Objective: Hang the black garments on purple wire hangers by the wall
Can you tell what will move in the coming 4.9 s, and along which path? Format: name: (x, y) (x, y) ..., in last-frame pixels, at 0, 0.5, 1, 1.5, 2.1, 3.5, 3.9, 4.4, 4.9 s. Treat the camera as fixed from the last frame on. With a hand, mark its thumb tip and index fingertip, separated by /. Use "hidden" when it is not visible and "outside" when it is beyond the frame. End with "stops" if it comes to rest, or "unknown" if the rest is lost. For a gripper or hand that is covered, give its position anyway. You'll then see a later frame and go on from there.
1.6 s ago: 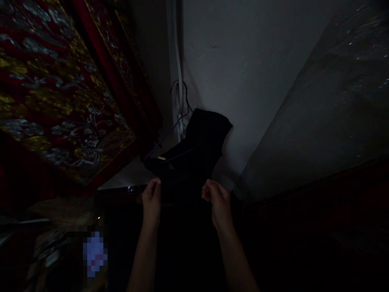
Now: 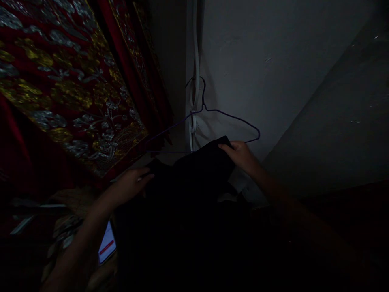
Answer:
black garment: (188, 195) (186, 200) (201, 186) (199, 176) (183, 207) (197, 178) (197, 175) (193, 179) (192, 177)
purple wire hanger: (202, 126) (196, 128) (199, 123) (199, 120) (163, 135) (194, 125) stops
left hand: (154, 175)/(153, 179) (166, 131)/(171, 125) (157, 122)/(158, 123) (157, 128)/(157, 130) (171, 133)/(180, 135) (187, 183)/(187, 180) (189, 195)/(177, 181) (191, 200)/(194, 198) (192, 176)/(192, 170)
right hand: (218, 146)/(226, 154) (227, 147)/(225, 143) (260, 124)/(249, 136) (260, 129)/(247, 137) (232, 251)/(211, 219) (245, 134)/(251, 131) (189, 196)/(189, 196) (195, 193)/(195, 201) (203, 129)/(201, 138)

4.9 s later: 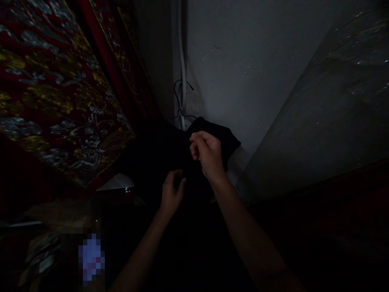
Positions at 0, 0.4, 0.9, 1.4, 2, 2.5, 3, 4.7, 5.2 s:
black garment: (184, 180) (184, 189) (180, 186) (177, 180) (182, 215) (200, 205) (182, 194) (192, 178) (195, 162)
purple wire hanger: (182, 123) (182, 123) (182, 123) (182, 123) (182, 123) (182, 123) (182, 123) (181, 122) (163, 116)
left hand: (184, 178)/(184, 173) (179, 139)/(182, 140) (173, 136)/(173, 137) (138, 179)/(144, 182) (183, 187)/(184, 186) (181, 199)/(181, 195) (139, 173)/(144, 171) (155, 124)/(156, 123) (150, 124)/(150, 126)
right hand: (192, 132)/(190, 141) (183, 141)/(186, 149) (183, 146)/(185, 153) (190, 187)/(189, 194) (181, 203)/(179, 188) (212, 141)/(205, 139) (209, 143)/(213, 150) unknown

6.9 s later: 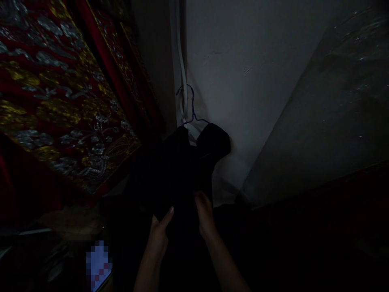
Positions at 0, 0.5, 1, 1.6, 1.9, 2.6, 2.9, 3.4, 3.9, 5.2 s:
black garment: (176, 182) (176, 186) (172, 186) (176, 184) (180, 185) (195, 187) (197, 185) (196, 188) (181, 184) (185, 216)
left hand: (170, 205)/(163, 198) (168, 216)/(164, 208) (167, 218)/(163, 208) (163, 210)/(161, 208) (155, 205)/(143, 199) (201, 212)/(202, 214) (210, 207)/(210, 212) (197, 149)/(198, 137) unknown
right hand: (193, 190)/(193, 196) (193, 198)/(190, 199) (191, 201)/(188, 202) (196, 206)/(196, 210) (200, 209)/(200, 213) (203, 199)/(199, 205) (207, 145)/(204, 153) (209, 145)/(205, 153) (195, 184)/(194, 189) (197, 197)/(196, 200)

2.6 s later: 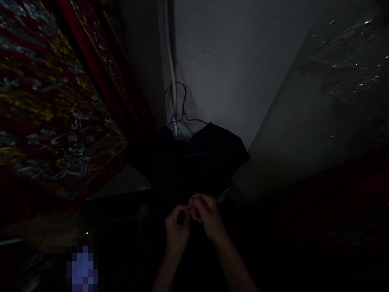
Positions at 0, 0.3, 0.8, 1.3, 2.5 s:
black garment: (185, 187) (187, 185) (185, 189) (171, 184) (175, 217)
left hand: (192, 211)/(192, 214) (200, 207)/(200, 211) (186, 150)/(187, 137) unknown
right hand: (193, 198)/(189, 205) (197, 145)/(194, 153) (198, 145)/(194, 153) (185, 184)/(185, 189) (187, 197)/(187, 200)

